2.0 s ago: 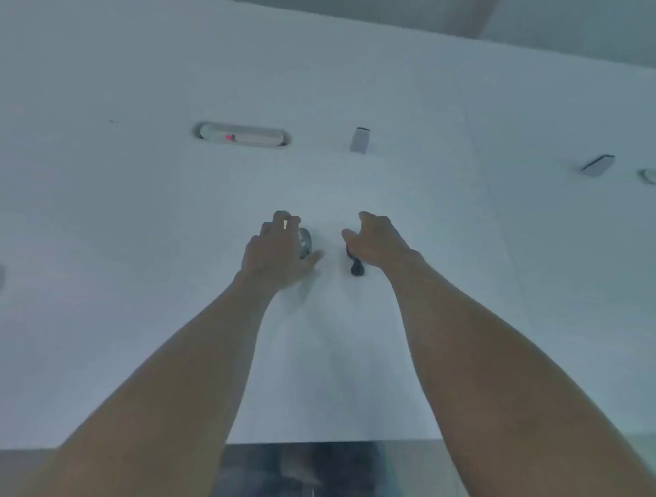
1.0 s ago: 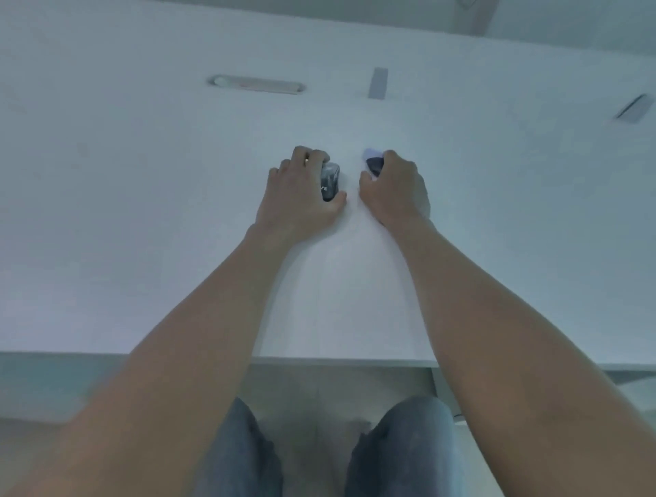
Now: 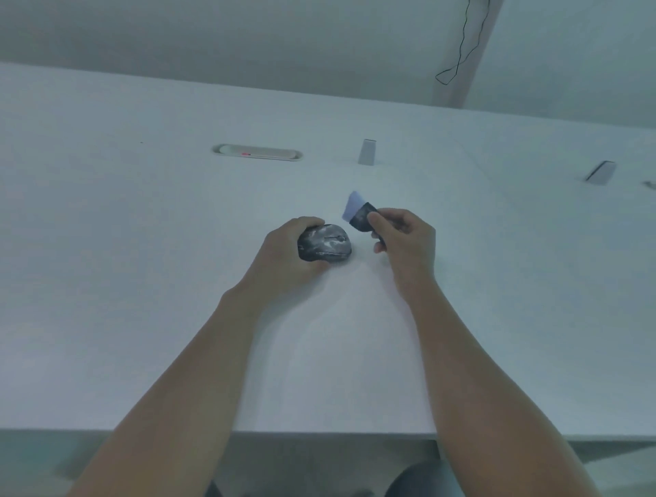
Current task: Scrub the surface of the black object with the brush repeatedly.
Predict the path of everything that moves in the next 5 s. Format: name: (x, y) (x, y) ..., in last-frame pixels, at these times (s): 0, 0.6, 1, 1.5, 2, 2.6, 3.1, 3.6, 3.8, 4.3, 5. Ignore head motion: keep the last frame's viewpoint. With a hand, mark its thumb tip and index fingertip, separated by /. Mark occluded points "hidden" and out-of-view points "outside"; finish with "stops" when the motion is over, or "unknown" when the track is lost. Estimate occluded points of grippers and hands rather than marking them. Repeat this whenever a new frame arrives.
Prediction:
black computer mouse: (325, 243) (324, 249) (324, 249) (322, 252) (322, 251) (316, 254) (328, 253) stops
black-handled brush with pale bristles: (368, 218) (361, 222) (360, 235) (335, 237) (337, 236) (323, 239) (351, 230) (351, 233) (365, 231) (356, 231) (342, 240)
left hand: (334, 264)/(330, 227) (324, 271)/(324, 234) (326, 274)/(325, 235) (330, 270)/(330, 241) (332, 270)/(330, 243) (326, 270)/(333, 248) (339, 272)/(336, 247) (340, 273)/(338, 247) (341, 270)/(336, 250) (335, 275)/(339, 244) (334, 275)/(333, 241)
right hand: (374, 218)/(376, 217) (364, 215)/(368, 214) (364, 221)/(366, 218) (337, 227)/(343, 226) (329, 228)/(333, 221) (311, 237)/(310, 233) (358, 218)/(361, 218) (351, 228)/(353, 229) (364, 226)/(363, 226) (354, 224)/(354, 225) (340, 236)/(342, 237)

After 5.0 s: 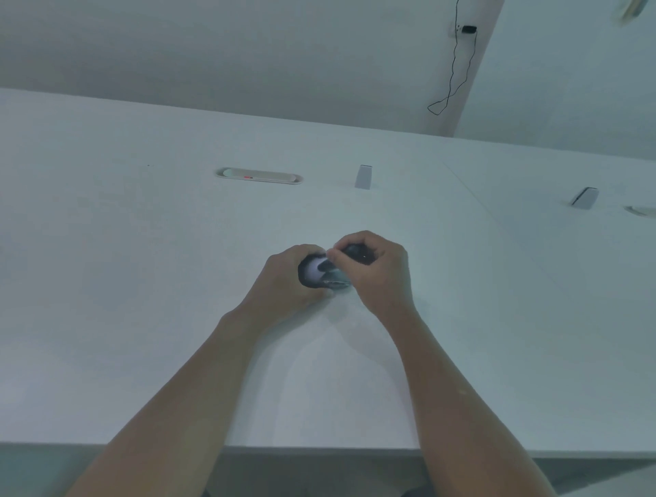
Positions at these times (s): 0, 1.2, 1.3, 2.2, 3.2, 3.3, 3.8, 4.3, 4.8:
black computer mouse: (324, 273) (326, 271) (329, 271) (335, 271) (352, 277) (351, 277) (353, 274) (352, 282) (345, 280)
black-handled brush with pale bristles: (340, 259) (358, 259) (352, 257) (366, 245) (369, 246) (363, 247) (372, 243) (382, 250) (389, 248)
left hand: (333, 292)/(331, 260) (335, 289)/(336, 265) (338, 289)/(335, 268) (327, 291)/(338, 258) (348, 289)/(356, 240) (348, 283)/(356, 243) (354, 289)/(356, 238) (361, 308)/(358, 250) (351, 304)/(354, 263)
right hand: (338, 255)/(340, 256) (355, 247)/(354, 247) (351, 243)/(352, 243) (373, 221)/(369, 223) (365, 215)/(371, 220) (352, 219)/(359, 223) (367, 215)/(376, 219) (385, 223)/(385, 228) (399, 227)/(397, 225)

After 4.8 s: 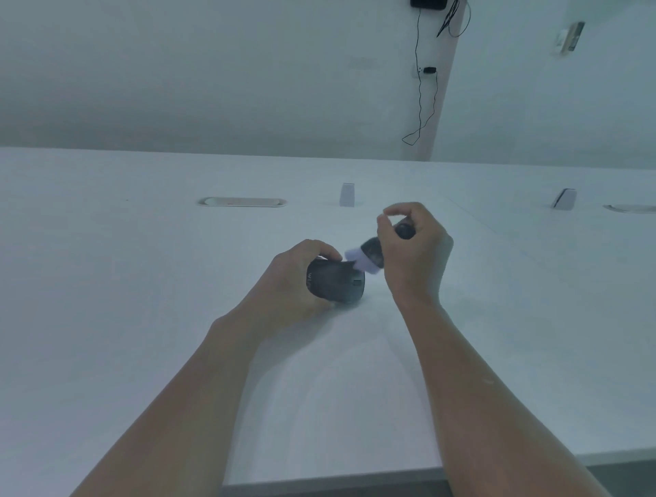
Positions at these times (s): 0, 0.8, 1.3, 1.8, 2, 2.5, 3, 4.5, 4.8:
black-handled brush with pale bristles: (379, 245) (368, 254) (364, 249) (356, 248) (338, 252) (338, 260) (344, 242) (368, 251) (364, 251)
left hand: (344, 306)/(343, 263) (338, 304)/(338, 261) (331, 301)/(336, 265) (336, 301)/(338, 267) (338, 302)/(336, 262) (337, 304)/(336, 271) (337, 301)/(333, 276) (333, 287)/(333, 275) (327, 293)/(333, 273)
right hand: (387, 222)/(384, 219) (353, 231)/(367, 245) (347, 231)/(362, 242) (341, 226)/(359, 241) (323, 237)/(339, 250) (323, 244)/(336, 259) (345, 237)/(351, 228) (376, 235)/(376, 236) (374, 231)/(374, 233)

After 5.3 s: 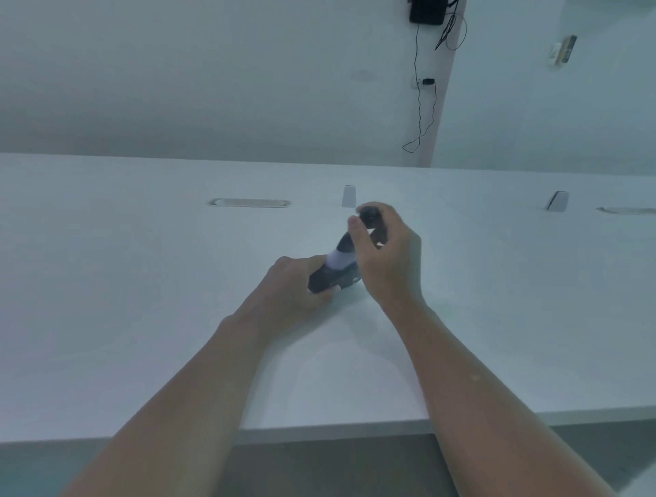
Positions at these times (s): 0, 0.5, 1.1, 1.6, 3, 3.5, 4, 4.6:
black-handled brush with pale bristles: (353, 239) (343, 236) (352, 236) (347, 244) (365, 231) (342, 246) (328, 258) (376, 255)
left hand: (330, 287)/(335, 285) (331, 284)/(337, 283) (332, 282)/(329, 280) (327, 273)/(325, 268) (327, 283)/(336, 266) (327, 289)/(316, 285) (331, 283)/(332, 277) (327, 288)/(324, 277)
right hand: (357, 219)/(358, 216) (349, 218)/(350, 219) (356, 216)/(358, 221) (342, 234)/(348, 236) (369, 209)/(371, 222) (337, 228)/(346, 237) (316, 242)/(328, 249) (374, 236)/(376, 240)

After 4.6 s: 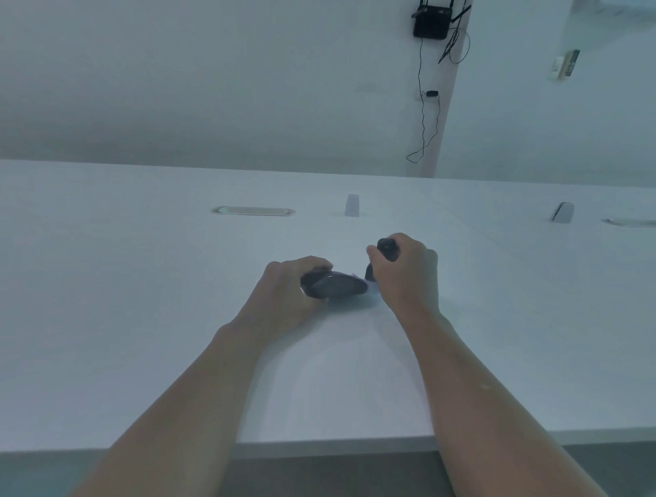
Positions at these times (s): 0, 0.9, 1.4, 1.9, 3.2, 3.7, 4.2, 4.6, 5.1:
black computer mouse: (333, 285) (330, 285) (334, 288) (335, 294) (320, 277) (325, 278) stops
black-handled brush with pale bristles: (377, 264) (374, 263) (360, 254) (372, 265) (349, 249) (339, 255) (340, 259) (364, 247) (370, 250)
left hand: (328, 298)/(324, 286) (325, 300)/(332, 277) (341, 301)/(336, 276) (341, 313)/(329, 284) (329, 296)/(320, 255) (330, 300)/(328, 271) (331, 303)/(329, 272) (333, 304)/(331, 267) (335, 297)/(330, 271)
right hand: (376, 246)/(378, 250) (373, 244)/(375, 256) (360, 239)/(363, 248) (366, 249)/(373, 263) (353, 228)/(357, 242) (334, 239)/(340, 245) (337, 243)/(342, 249) (358, 232)/(361, 235) (363, 235)/(368, 246)

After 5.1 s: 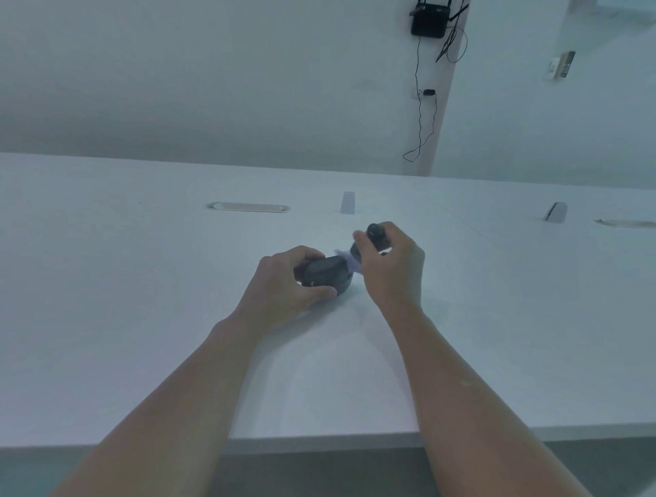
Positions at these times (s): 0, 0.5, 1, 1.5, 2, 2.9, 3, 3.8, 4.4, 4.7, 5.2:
black-handled brush with pale bristles: (365, 247) (354, 259) (348, 255) (351, 263) (358, 263) (358, 246) (332, 253) (370, 259) (353, 254) (371, 258) (365, 270)
left hand: (330, 294)/(325, 267) (323, 276)/(319, 264) (325, 295)/(326, 270) (327, 296)/(326, 278) (327, 296)/(328, 276) (334, 308)/(327, 273) (338, 308)/(322, 282) (336, 306)/(324, 258) (339, 303)/(326, 265) (334, 303)/(328, 272) (334, 301)/(328, 277)
right hand: (359, 231)/(364, 243) (347, 242)/(354, 257) (348, 242)/(355, 259) (346, 246)/(353, 261) (351, 248)/(356, 260) (356, 232)/(362, 247) (332, 235)/(340, 254) (367, 243)/(381, 261) (351, 235)/(371, 259) (368, 241)/(387, 260) (355, 259)/(362, 268)

